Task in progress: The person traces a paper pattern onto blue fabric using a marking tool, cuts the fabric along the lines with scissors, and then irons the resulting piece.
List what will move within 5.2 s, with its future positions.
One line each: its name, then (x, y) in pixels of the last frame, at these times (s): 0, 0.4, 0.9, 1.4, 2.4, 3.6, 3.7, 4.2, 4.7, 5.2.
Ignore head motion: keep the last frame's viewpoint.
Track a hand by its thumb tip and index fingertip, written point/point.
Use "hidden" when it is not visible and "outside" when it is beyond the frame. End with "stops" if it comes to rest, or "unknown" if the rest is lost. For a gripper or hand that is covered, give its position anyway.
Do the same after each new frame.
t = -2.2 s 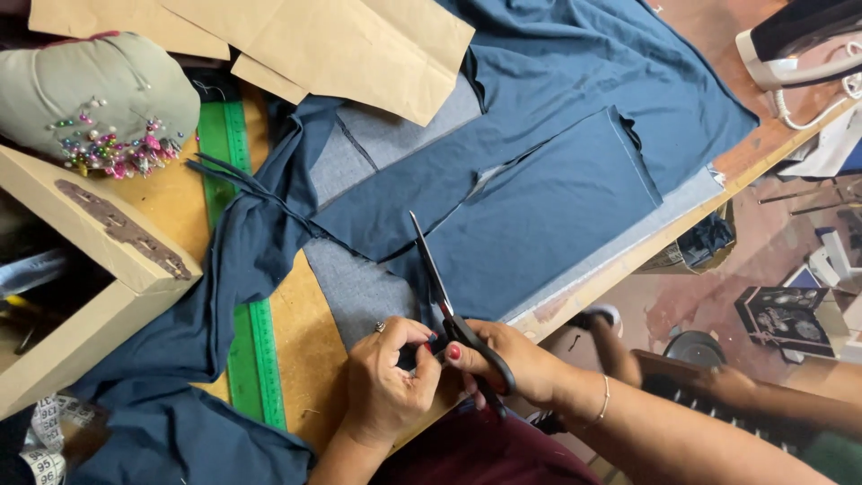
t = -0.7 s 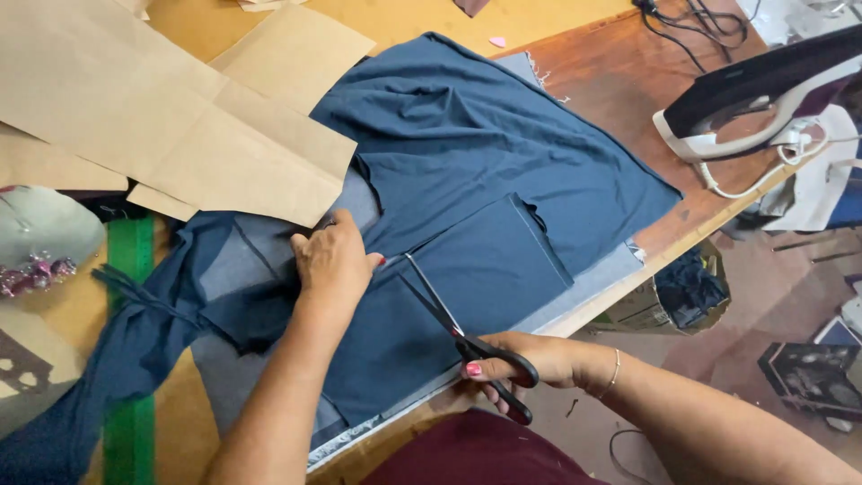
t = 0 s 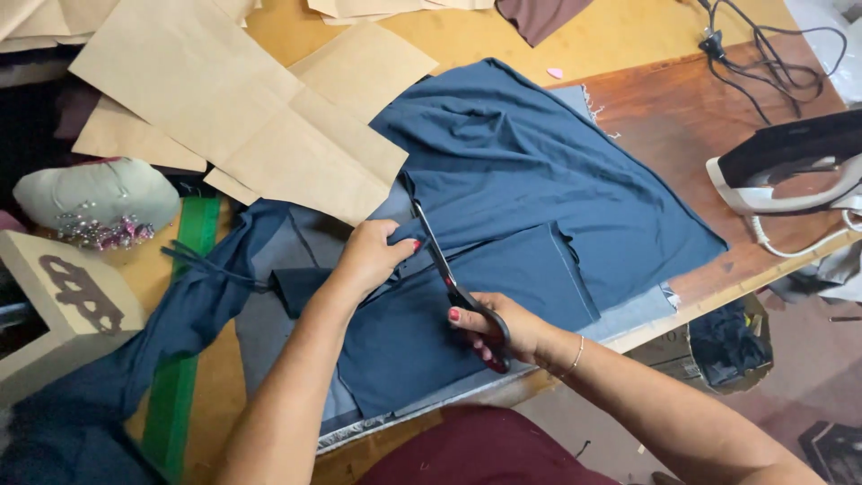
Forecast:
scissors with red and black handles: (451, 283) (452, 268) (539, 150) stops
cut blue fabric panel: (451, 323) (451, 323) (451, 323) (451, 323) (493, 315) (511, 311) (511, 290) (510, 233) (440, 388) (427, 294)
small blue fabric scrap: (307, 287) (306, 293) (254, 288) outside hidden hidden hidden hidden hidden hidden
left hand: (412, 244)/(408, 243) (422, 262)/(414, 257) (263, 296)/(241, 292) (445, 482)/(440, 464) (418, 284)/(420, 288) (402, 352)/(426, 340) (381, 319)/(360, 319) (316, 262)/(295, 256) (255, 301)/(228, 291) (394, 284)/(388, 260)
right hand: (446, 312)/(462, 326) (442, 295)/(459, 307) (533, 214)/(569, 157) outside/(378, 401) (676, 360)/(656, 355) (583, 303)/(583, 274) (608, 217)/(614, 195) (675, 123)/(682, 124) (586, 232)/(588, 228) (505, 255)/(494, 230)

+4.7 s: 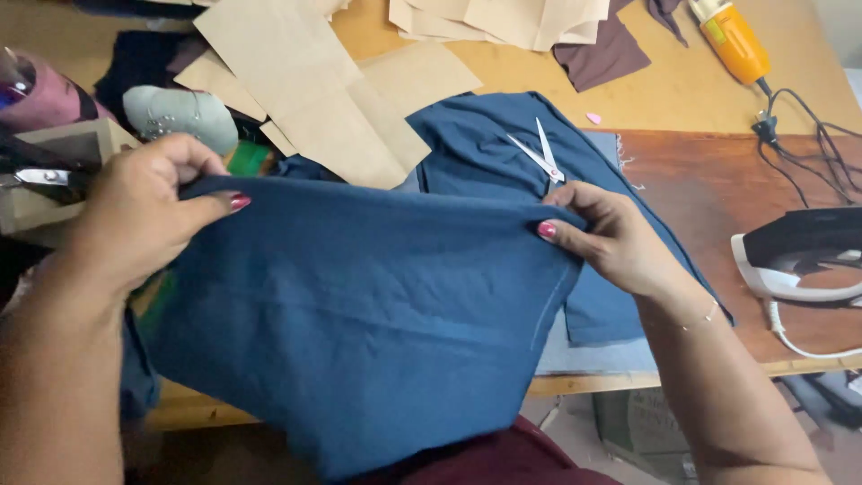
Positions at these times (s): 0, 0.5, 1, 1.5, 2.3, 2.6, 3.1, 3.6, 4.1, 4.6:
cut blue fabric panel: (370, 317) (406, 265) (391, 255) (388, 258) (419, 283) (417, 285) (430, 281) (419, 279) (447, 264) (443, 260)
pink tailor's chalk: (593, 119) (593, 119) (593, 119) (593, 119) (593, 119) (596, 122) (601, 128) (423, 211) (352, 273) (374, 274)
left hand: (246, 200)/(227, 183) (378, 247)/(377, 221) (340, 330)/(343, 328) (358, 344)/(357, 301) (338, 253)/(330, 244) (329, 227)/(322, 231) (337, 226)/(332, 224) (344, 229)/(337, 228) (332, 230)/(333, 232) (326, 230)/(330, 234)
right hand: (541, 222)/(546, 221) (487, 253)/(480, 224) (401, 379)/(406, 337) (403, 355)/(413, 351) (521, 206)/(527, 199) (596, 134)/(595, 118) (601, 125)/(613, 133) (440, 218)/(425, 213) (360, 279)/(363, 274) (384, 279)/(389, 277)

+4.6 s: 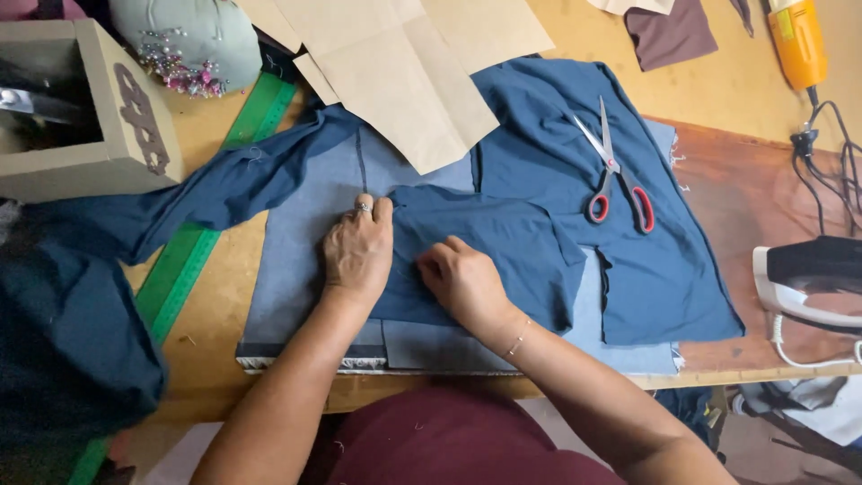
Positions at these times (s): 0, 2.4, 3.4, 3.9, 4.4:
cut blue fabric panel: (485, 249) outside (68, 83) stops
large blue fabric: (552, 148) (552, 148) (434, 238) (444, 279) (351, 251)
right hand: (426, 267)/(431, 266) (250, 61)/(233, 39) (513, 189)/(509, 183) (532, 254)/(533, 240) (488, 274)/(484, 246)

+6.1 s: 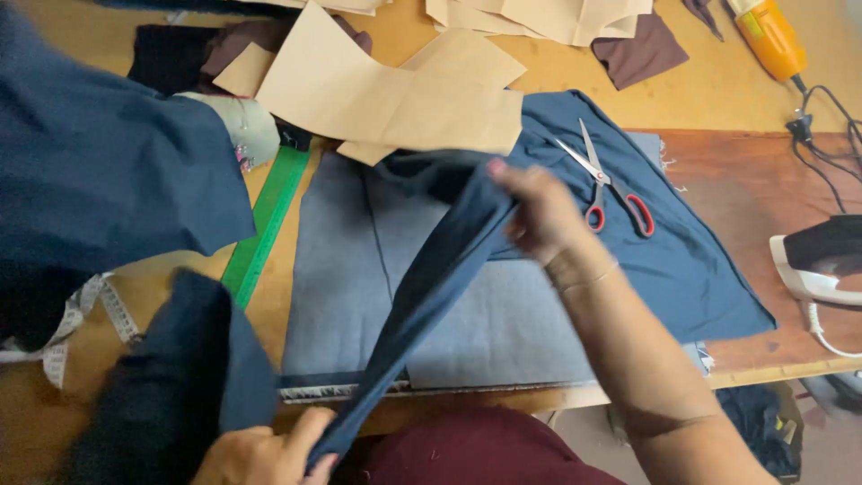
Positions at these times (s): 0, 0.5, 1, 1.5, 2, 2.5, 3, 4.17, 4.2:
scissors with red and black handles: (602, 179) (602, 179) (602, 179) (602, 179) (609, 223) (685, 248) (638, 330) (552, 289) (552, 289)
large blue fabric: (458, 242) (459, 206) (440, 191) (425, 196) (427, 232) (484, 204) (491, 198) (460, 223) (452, 226)
right hand: (485, 172)/(506, 194) (770, 19)/(768, 41) (677, 170)/(666, 162) (614, 220)/(640, 196) (645, 216)/(659, 193) (716, 291)/(713, 258) (673, 355)/(668, 320) (606, 175)/(599, 138) (625, 169)/(617, 136)

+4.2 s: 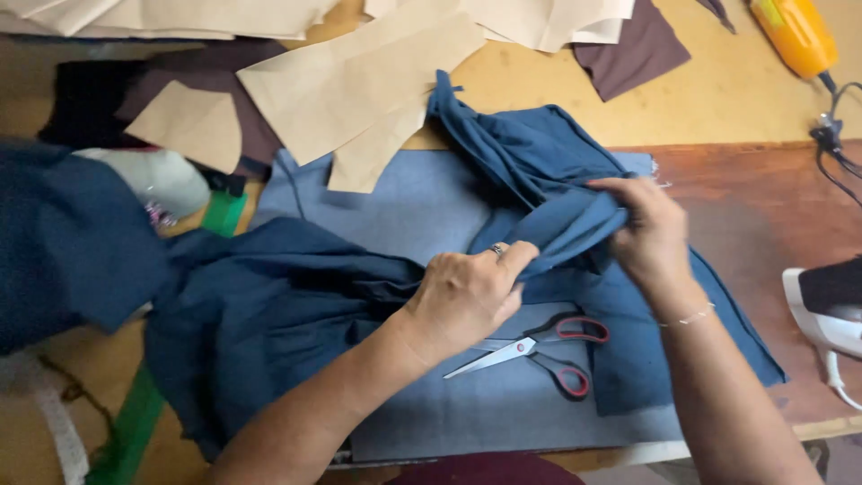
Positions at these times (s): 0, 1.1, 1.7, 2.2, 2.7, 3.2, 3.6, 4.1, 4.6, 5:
large blue fabric: (404, 283) (521, 310) (593, 233) (538, 233) (468, 277) (445, 67) (477, 264) (463, 283) (484, 322) (501, 318)
left hand: (508, 287)/(518, 270) (225, 419)/(239, 359) (288, 374)/(296, 328) (327, 344)/(322, 297) (230, 317)/(235, 290) outside/(6, 18) (303, 401)/(325, 376) (344, 441)/(360, 426) (285, 482)/(288, 462) (314, 421)/(298, 418)
right hand: (606, 215)/(595, 178) (609, 258)/(626, 204) (763, 117)/(763, 109) (708, 200)/(702, 177) (618, 227)/(608, 205) outside (802, 257)/(766, 241) (709, 322)/(693, 312) (781, 314)/(772, 298) (778, 300)/(772, 298)

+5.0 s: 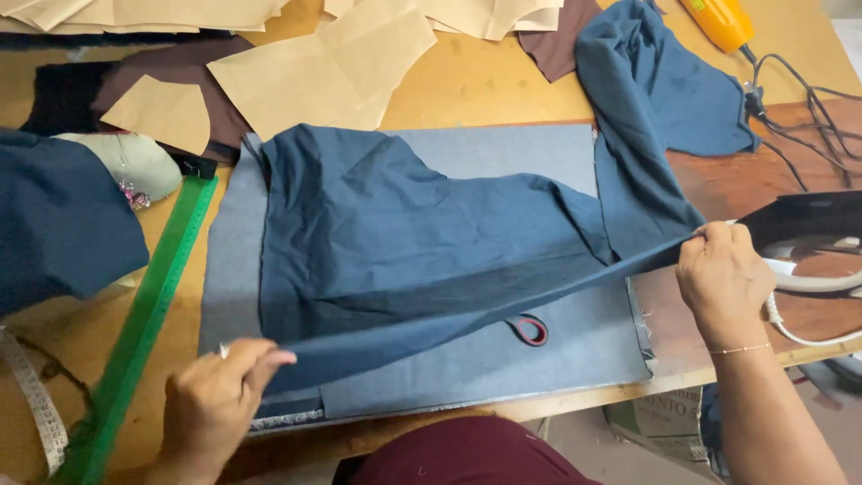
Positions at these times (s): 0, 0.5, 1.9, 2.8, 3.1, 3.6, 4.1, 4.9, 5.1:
scissors with red and black handles: (525, 327) (525, 327) (525, 327) (580, 323) (573, 116) (537, 103) stops
large blue fabric: (444, 242) (442, 217) (410, 221) (436, 257) (436, 257) (396, 239) (393, 225) (388, 226) (384, 213)
large brown paper pattern: (323, 74) (323, 74) (323, 74) (323, 74) (323, 74) (323, 74) (294, 46) (291, 57) (291, 57)
narrow brown paper pattern: (326, 135) (326, 135) (326, 135) (326, 135) (326, 135) (326, 135) (299, 88) (282, 117) (282, 117)
left hand: (287, 355)/(273, 354) (301, 172)/(275, 188) (284, 286)/(297, 290) (328, 396)/(342, 387) (283, 370)/(294, 365) (339, 173)/(349, 166) (297, 134)/(297, 135) (313, 192)/(309, 184) (310, 176)/(306, 165)
right hand: (708, 237)/(704, 238) (654, 187)/(660, 193) (613, 223)/(641, 229) (604, 345)/(601, 347) (573, 135)/(587, 133) (468, 193)/(468, 188) (412, 212)/(419, 179) (402, 191)/(404, 183) (403, 182)/(404, 173)

